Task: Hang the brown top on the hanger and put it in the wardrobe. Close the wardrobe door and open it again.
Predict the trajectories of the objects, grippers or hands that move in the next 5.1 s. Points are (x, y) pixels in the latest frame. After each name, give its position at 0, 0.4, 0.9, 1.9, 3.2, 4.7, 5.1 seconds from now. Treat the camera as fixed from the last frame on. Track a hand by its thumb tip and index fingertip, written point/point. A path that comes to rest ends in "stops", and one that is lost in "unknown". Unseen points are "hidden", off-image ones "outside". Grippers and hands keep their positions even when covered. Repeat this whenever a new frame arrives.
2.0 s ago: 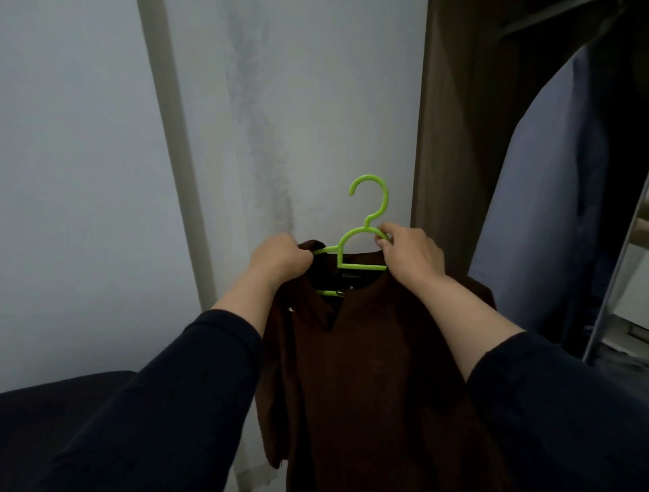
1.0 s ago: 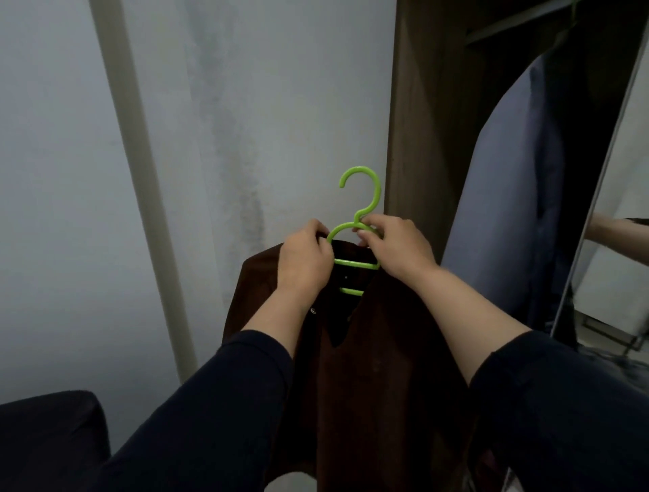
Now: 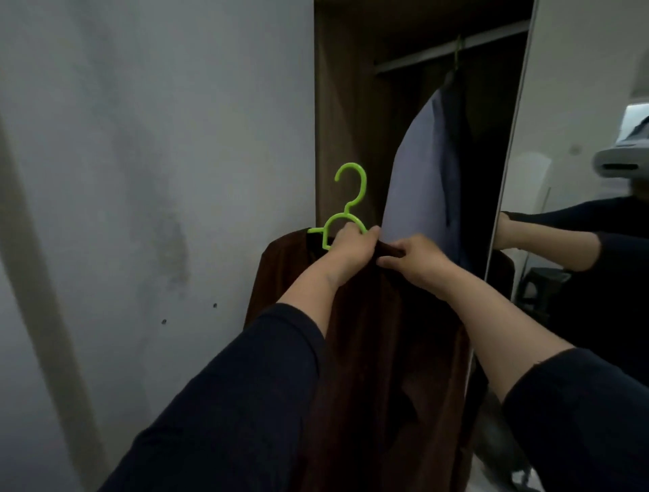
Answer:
brown top: (375, 370) (362, 305) (364, 222) (412, 172) (363, 201) (363, 201) hidden
lime green hanger: (346, 216) (356, 171) (375, 114) (404, 81) hidden (491, 66) hidden
white wardrobe door: (182, 213) (182, 213) (182, 213) (182, 213) (182, 213) (331, 235) (419, 226)
mirrored wardrobe door: (578, 223) (578, 223) (578, 223) (578, 223) (578, 223) (578, 223) outside
left hand: (378, 224)/(369, 238) (378, 205)/(372, 203) (387, 125)/(387, 124) (426, 91)/(425, 97) (215, 217)/(214, 196) (324, 281)/(282, 243) (465, 271)/(415, 238)
right hand: (376, 261)/(373, 264) (416, 185)/(412, 183) (418, 95)/(421, 87) (440, 88)/(449, 84) (276, 221)/(285, 191) (365, 298)/(361, 235) (506, 267)/(515, 208)

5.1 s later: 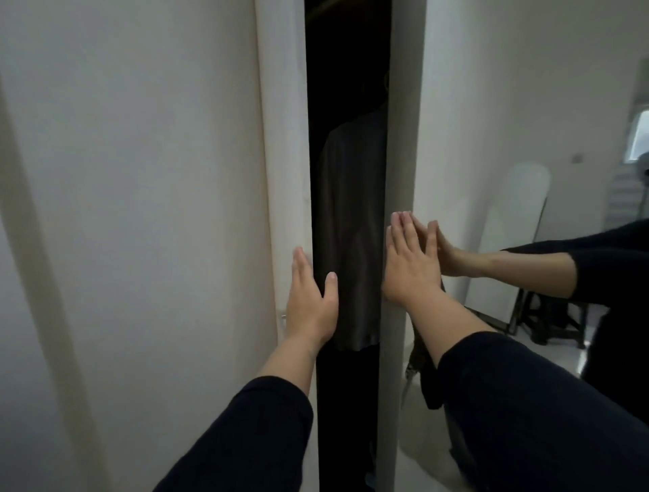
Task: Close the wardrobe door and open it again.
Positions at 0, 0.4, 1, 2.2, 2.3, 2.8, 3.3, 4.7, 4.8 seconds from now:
white wardrobe door: (289, 233) (317, 242) (324, 240) (352, 314) stops
mirrored wardrobe door: (517, 233) (522, 244) (537, 246) (518, 283) stops
left hand: (331, 269)/(298, 243) (367, 263)/(346, 240) (385, 242)/(373, 236) outside outside unknown
right hand: (382, 267)/(388, 219) (394, 260)/(391, 220) (393, 261)/(391, 221) outside outside unknown

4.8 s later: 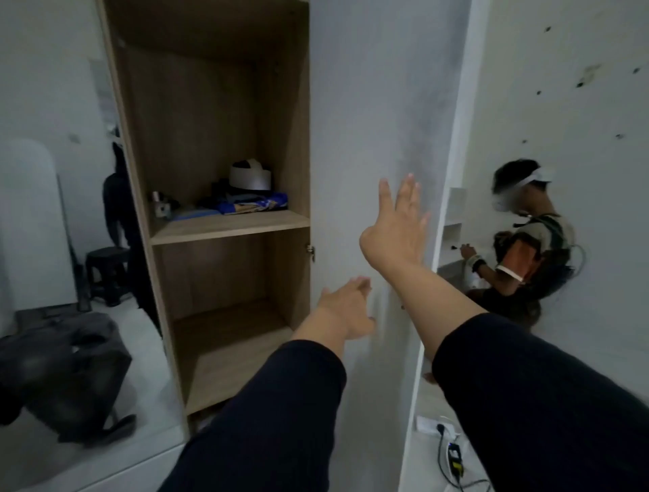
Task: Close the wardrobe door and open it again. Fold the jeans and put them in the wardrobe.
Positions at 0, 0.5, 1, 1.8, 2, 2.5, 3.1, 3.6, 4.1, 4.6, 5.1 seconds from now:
white wardrobe door: (375, 238) (343, 251) hidden hidden hidden hidden hidden hidden hidden hidden hidden
left hand: (375, 316)/(369, 273) (151, 335)/(149, 301) outside unknown
right hand: (380, 231)/(390, 176) (213, 295)/(193, 273) outside unknown

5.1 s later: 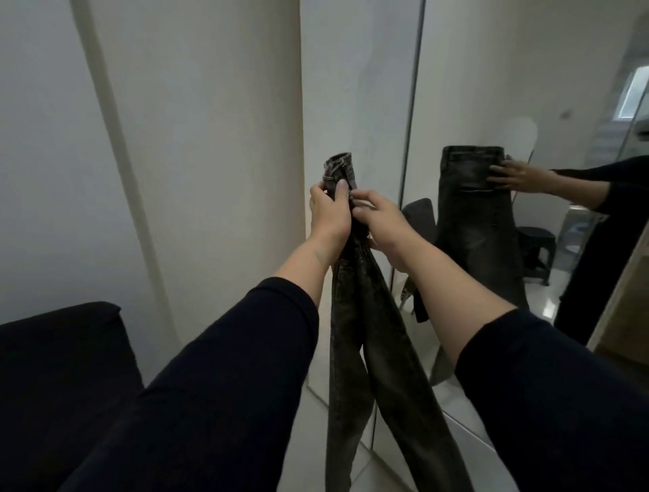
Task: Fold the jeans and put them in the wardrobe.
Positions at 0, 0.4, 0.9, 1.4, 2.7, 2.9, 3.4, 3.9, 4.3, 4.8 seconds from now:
dark grey jeans: (363, 314) (350, 307) (329, 318) (339, 297) (323, 287) (324, 291) (317, 325) (256, 330) (245, 328) (217, 377)
left hand: (347, 182)/(334, 185) (337, 186)/(344, 173) (297, 176)/(307, 165) (281, 245)/(271, 244) (299, 298)/(300, 301) (298, 285)/(306, 287) (267, 243)/(272, 246) (219, 229)/(216, 240) (147, 230)/(177, 244) (166, 284)/(168, 290)
right hand: (356, 212)/(342, 195) (390, 221)/(374, 195) (374, 193)/(382, 195) (338, 128)/(343, 125) (342, 111)/(347, 111) (313, 148)/(345, 134) (357, 221)/(343, 249) (325, 262)/(320, 268) (280, 215)/(277, 229) (255, 280)/(253, 261)

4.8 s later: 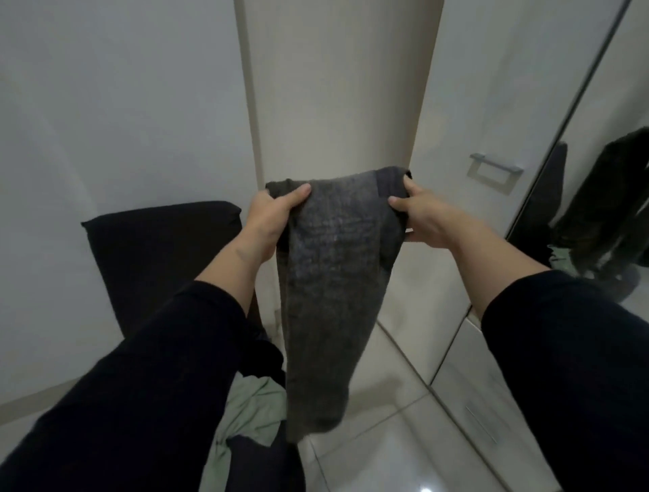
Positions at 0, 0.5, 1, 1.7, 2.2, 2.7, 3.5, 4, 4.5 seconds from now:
dark grey jeans: (333, 284) (286, 338) (218, 467) (195, 396) (211, 362) (221, 363) (231, 415) (247, 422) (248, 421)
left hand: (310, 185)/(308, 192) (228, 234)/(220, 258) (125, 341)/(103, 346) (121, 342)/(111, 311) (171, 304)/(156, 285) (182, 311)/(175, 304) (199, 413)/(193, 422) (228, 476)/(197, 490) (230, 462)/(210, 476)
right hand: (387, 197)/(384, 178) (325, 243)/(327, 192) (260, 303)/(250, 260) (218, 299)/(210, 274) (234, 282)/(226, 268) (236, 282)/(230, 281) (275, 394)/(265, 379) (288, 438)/(295, 447) (283, 420)/(288, 432)

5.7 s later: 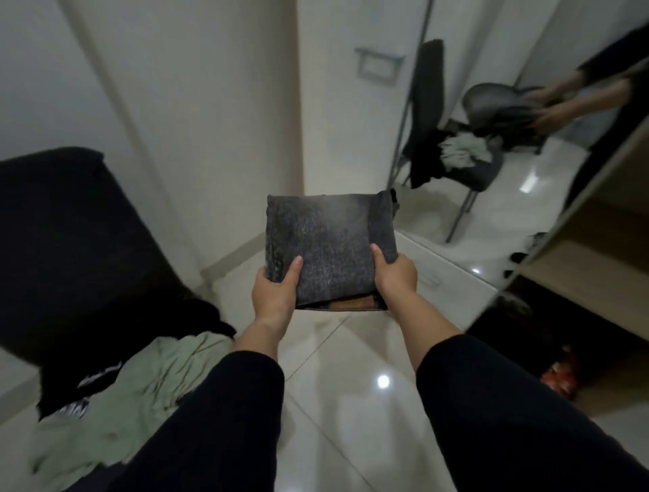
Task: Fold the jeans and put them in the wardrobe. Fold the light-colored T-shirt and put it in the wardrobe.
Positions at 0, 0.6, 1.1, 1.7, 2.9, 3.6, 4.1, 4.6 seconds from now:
dark grey jeans: (331, 249) (624, 266) outside outside (648, 241) (648, 230) stops
left hand: (302, 255)/(285, 262) (585, 260)/(551, 256) outside/(620, 263) (629, 263)/(601, 260) (590, 248)/(613, 231) (603, 233)/(614, 221) (647, 234)/outside (553, 260)/(562, 220)
right hand: (377, 241)/(377, 258) outside outside outside outside outside outside (644, 267)/(627, 236)

